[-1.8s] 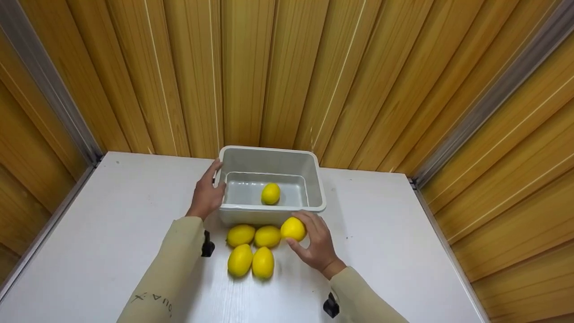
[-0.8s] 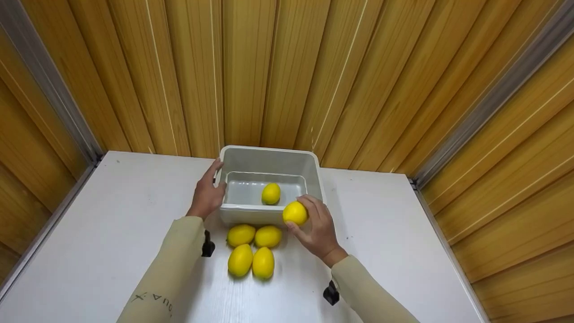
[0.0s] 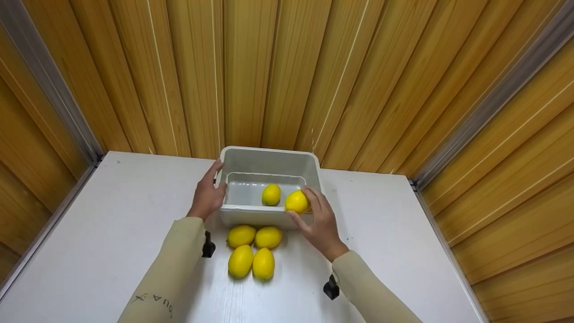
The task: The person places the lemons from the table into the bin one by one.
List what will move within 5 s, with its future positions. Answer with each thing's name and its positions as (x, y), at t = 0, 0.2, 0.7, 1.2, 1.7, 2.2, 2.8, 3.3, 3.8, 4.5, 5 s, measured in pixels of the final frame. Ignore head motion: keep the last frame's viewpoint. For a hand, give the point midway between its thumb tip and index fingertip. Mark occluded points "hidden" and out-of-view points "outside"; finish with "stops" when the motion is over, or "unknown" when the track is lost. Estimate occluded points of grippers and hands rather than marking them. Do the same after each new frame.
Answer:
right hand: (300, 204) (301, 202) (302, 199) (304, 197) (305, 197) (305, 197) (307, 199) (306, 204) (295, 221) (271, 255) (266, 267)

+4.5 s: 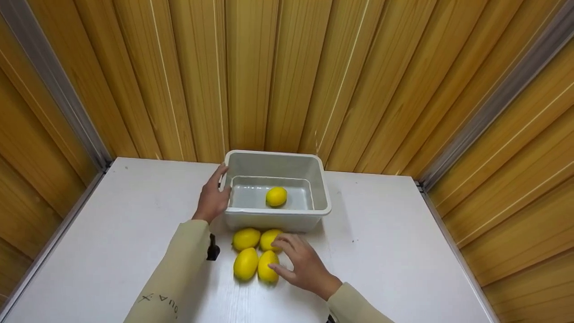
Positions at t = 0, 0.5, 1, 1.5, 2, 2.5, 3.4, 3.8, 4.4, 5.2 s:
yellow lemon: (268, 266) (268, 266) (269, 268) (269, 269) (270, 270) (270, 270) (271, 264) (272, 263) (274, 259) (277, 252)
right hand: (275, 258) (271, 270) (267, 272) (267, 272) (268, 272) (269, 271) (271, 266) (272, 264) (274, 260) (278, 254)

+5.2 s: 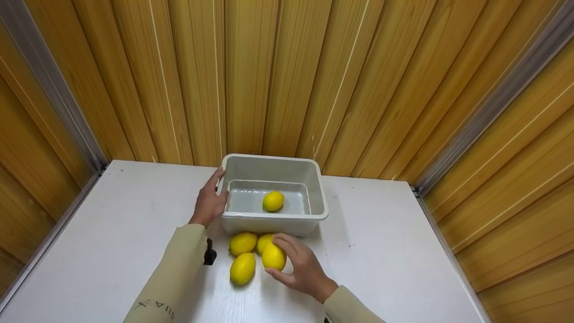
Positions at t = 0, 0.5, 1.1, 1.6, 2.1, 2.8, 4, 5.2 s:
yellow lemon: (274, 257) (277, 251) (281, 243) (282, 239) (285, 233) (290, 221) (302, 202) (289, 196)
right hand: (274, 259) (277, 253) (281, 246) (283, 241) (285, 235) (291, 223) (303, 204) (301, 213)

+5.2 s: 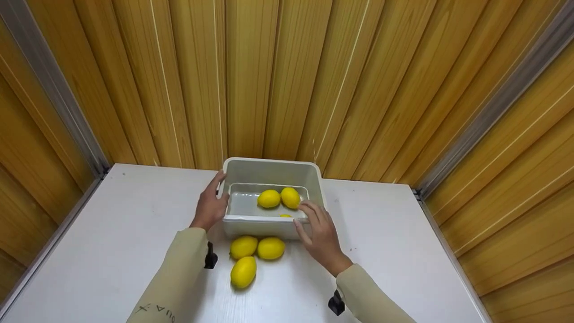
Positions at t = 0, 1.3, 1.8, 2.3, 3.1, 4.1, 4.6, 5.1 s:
right hand: (301, 216) (286, 236) (277, 245) (269, 254) (259, 265) (248, 280) (245, 279) (245, 283)

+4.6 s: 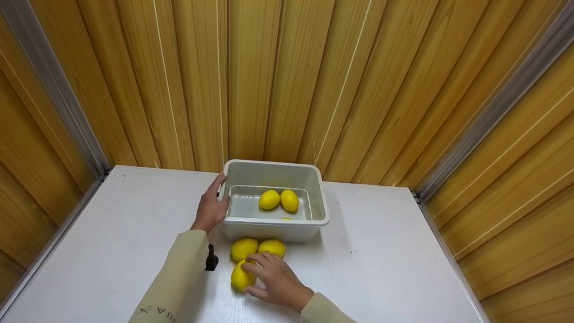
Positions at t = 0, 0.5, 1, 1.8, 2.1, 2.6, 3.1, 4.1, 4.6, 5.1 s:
yellow lemon: (243, 275) (246, 279) (247, 284) (249, 279) (250, 276) (252, 273) (252, 270) (255, 260) (257, 256) (259, 252)
right hand: (246, 281) (245, 285) (247, 288) (250, 282) (251, 280) (253, 276) (254, 274) (257, 264) (259, 260) (261, 256)

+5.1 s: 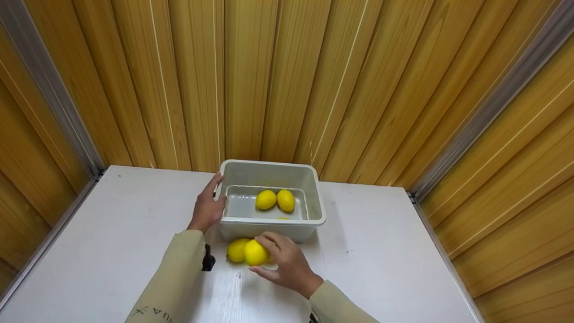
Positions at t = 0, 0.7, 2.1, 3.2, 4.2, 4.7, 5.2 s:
yellow lemon: (257, 252) (259, 245) (276, 220) (287, 208) (239, 215) stops
right hand: (258, 256) (262, 248) (278, 223) (290, 210) (287, 219) (281, 233) (272, 246)

